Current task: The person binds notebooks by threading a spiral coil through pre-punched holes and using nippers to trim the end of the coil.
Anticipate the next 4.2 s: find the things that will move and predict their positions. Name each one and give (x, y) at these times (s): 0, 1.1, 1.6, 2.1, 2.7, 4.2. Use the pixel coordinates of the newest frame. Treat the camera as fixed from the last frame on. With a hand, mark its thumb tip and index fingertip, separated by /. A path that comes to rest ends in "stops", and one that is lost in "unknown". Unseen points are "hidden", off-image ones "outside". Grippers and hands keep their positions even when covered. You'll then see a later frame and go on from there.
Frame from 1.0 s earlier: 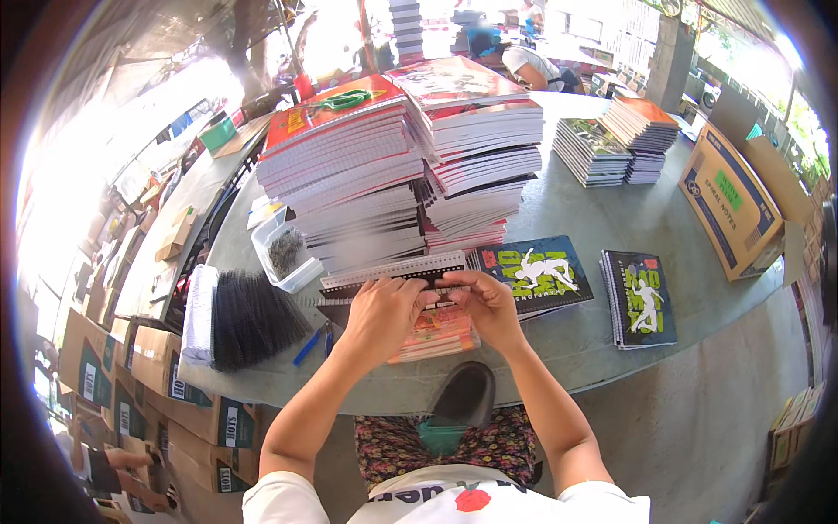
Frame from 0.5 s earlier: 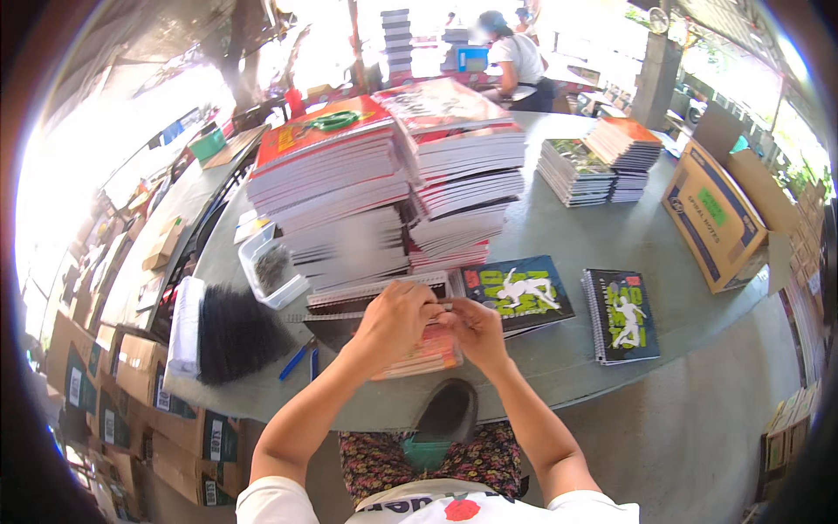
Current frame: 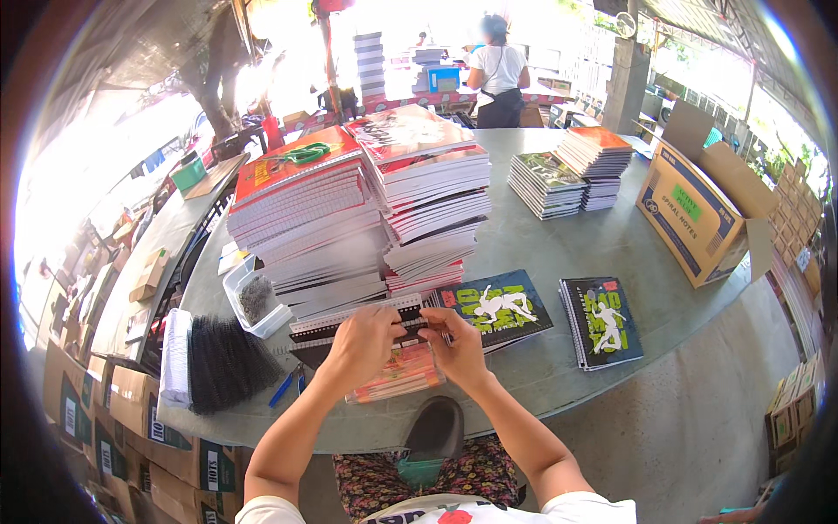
dark notebook with green and white cover art: (369, 341) (362, 349) (344, 347) (345, 343) (355, 337) (607, 323)
black spiral coil: (364, 331) (362, 329) (344, 319) (347, 322) (354, 319) (583, 326)
blue-handled nippers: (291, 383) (299, 385) (291, 371) (287, 366) (290, 381) (281, 369)
left hand: (396, 338)/(393, 328) (305, 396)/(287, 381) (307, 374)/(316, 362) (310, 372)/(310, 373) (298, 361)/(326, 372) (291, 369)/(283, 362)
right hand: (423, 329)/(421, 318) (306, 356)/(305, 341) (310, 339)/(290, 330) (315, 339)/(292, 335) (316, 339)/(315, 329) (632, 311)/(635, 307)

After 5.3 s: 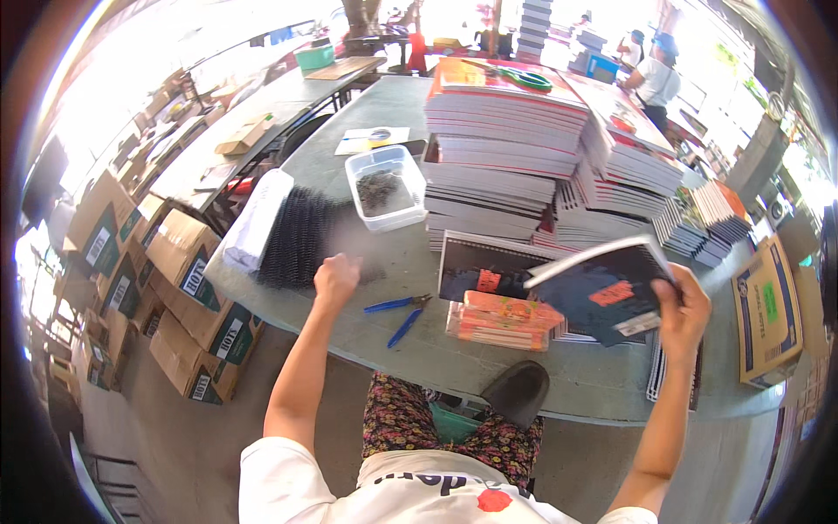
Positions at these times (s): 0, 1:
dark notebook with green and white cover art: (608, 292) (504, 285)
left hand: (353, 263)/(344, 265) (305, 217)/(308, 233)
right hand: (653, 281)/(657, 268) (470, 274)/(470, 258)

